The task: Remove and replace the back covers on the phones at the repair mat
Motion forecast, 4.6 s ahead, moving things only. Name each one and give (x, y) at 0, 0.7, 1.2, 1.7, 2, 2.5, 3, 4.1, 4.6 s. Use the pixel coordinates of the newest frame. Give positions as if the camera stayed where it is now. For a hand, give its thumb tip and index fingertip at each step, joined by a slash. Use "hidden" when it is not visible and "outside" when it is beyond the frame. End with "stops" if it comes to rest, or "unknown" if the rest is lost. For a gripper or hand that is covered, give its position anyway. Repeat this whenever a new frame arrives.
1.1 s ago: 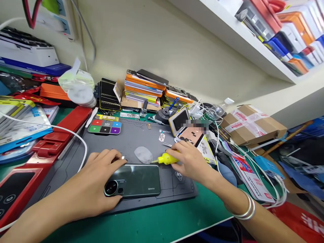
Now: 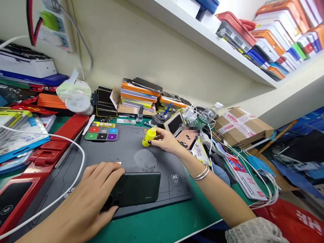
dark green smartphone: (132, 189) (138, 194) (135, 196) (136, 198) (137, 198) (140, 199) (141, 198) (140, 202) (129, 186)
translucent plastic pry card: (145, 160) (141, 174) (148, 179) hidden hidden hidden (175, 185) (173, 190) (167, 173)
right hand: (150, 142)/(149, 133) (150, 182)/(157, 183) (158, 187)/(168, 187) (159, 191)/(174, 183) (161, 192)/(172, 189) (168, 195)/(175, 201) (167, 197)/(169, 203) (166, 206)/(167, 199) (167, 173)/(163, 176)

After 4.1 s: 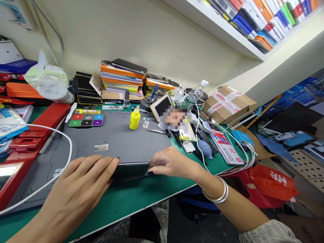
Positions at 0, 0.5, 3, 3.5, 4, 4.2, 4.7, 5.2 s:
dark green smartphone: (126, 171) (115, 160) hidden (101, 158) (131, 168) (137, 170) stops
small yellow squeeze bottle: (135, 119) (135, 119) (148, 138) (140, 120) stops
translucent plastic pry card: (157, 161) (150, 146) hidden (122, 109) (152, 161) (152, 166) stops
left hand: (108, 174)/(117, 160) (121, 164)/(132, 143) unknown
right hand: (150, 172)/(151, 168) (149, 146)/(146, 149) (149, 138)/(141, 130) (143, 122)/(149, 118) (148, 166)/(147, 170) (150, 164)/(151, 169) (148, 162)/(152, 171) (146, 163)/(152, 172)

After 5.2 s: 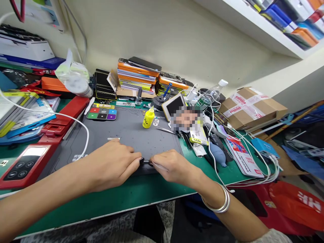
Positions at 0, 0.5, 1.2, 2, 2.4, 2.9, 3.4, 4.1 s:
dark green smartphone: (144, 166) (144, 167) (113, 160) (114, 161) (115, 165) (114, 163) (115, 162) (109, 163)
translucent plastic pry card: (158, 165) (158, 168) (155, 159) (152, 163) (156, 165) (152, 161) (154, 163) hidden
left hand: (141, 160)/(132, 169) (138, 161)/(128, 171) (95, 146)/(99, 144) (100, 152)/(101, 139) (132, 178)/(130, 155) (132, 173)/(130, 152) (134, 168)/(136, 152) (148, 161)/(151, 166)
right hand: (155, 161)/(159, 171) (154, 163)/(160, 171) (153, 157)/(161, 164) (152, 163)/(158, 168) (151, 166)/(159, 170) (145, 164)/(151, 163) (148, 164)/(152, 168) (148, 167)/(150, 168)

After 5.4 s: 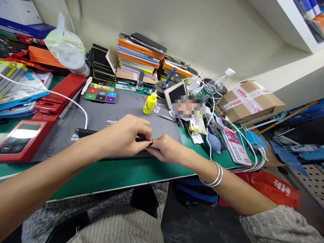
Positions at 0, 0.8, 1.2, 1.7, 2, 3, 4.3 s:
dark green smartphone: (111, 140) (127, 127) (117, 129) (130, 131) (131, 131) (129, 130) (134, 135)
translucent plastic pry card: hidden (159, 113) (132, 97) (152, 112) (161, 119) (165, 125) (159, 144)
right hand: (146, 149)/(149, 152) (148, 126)/(155, 125) (117, 106)/(137, 110) (141, 115)/(164, 121) (142, 119)/(164, 125) (149, 123)/(167, 131) (148, 140)/(152, 149)

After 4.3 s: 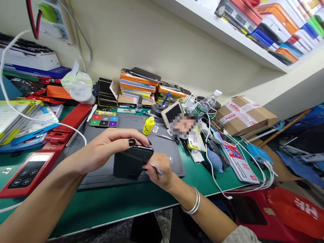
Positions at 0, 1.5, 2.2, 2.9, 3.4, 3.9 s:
dark green smartphone: (132, 163) (103, 165) (106, 163) (107, 157) (111, 160) (121, 162)
translucent plastic pry card: (156, 169) (131, 167) (132, 166) (159, 149) (153, 165) (152, 161)
left hand: (134, 141)/(146, 145) (105, 148)/(99, 144) (107, 142)/(101, 138) (95, 140)/(86, 134) (112, 140)/(102, 135) (128, 147)/(122, 145)
right hand: (145, 166)/(150, 174) (120, 165)/(131, 175) (129, 167)/(128, 175) (148, 148)/(150, 152) (149, 166)/(149, 169) (146, 162)/(147, 163)

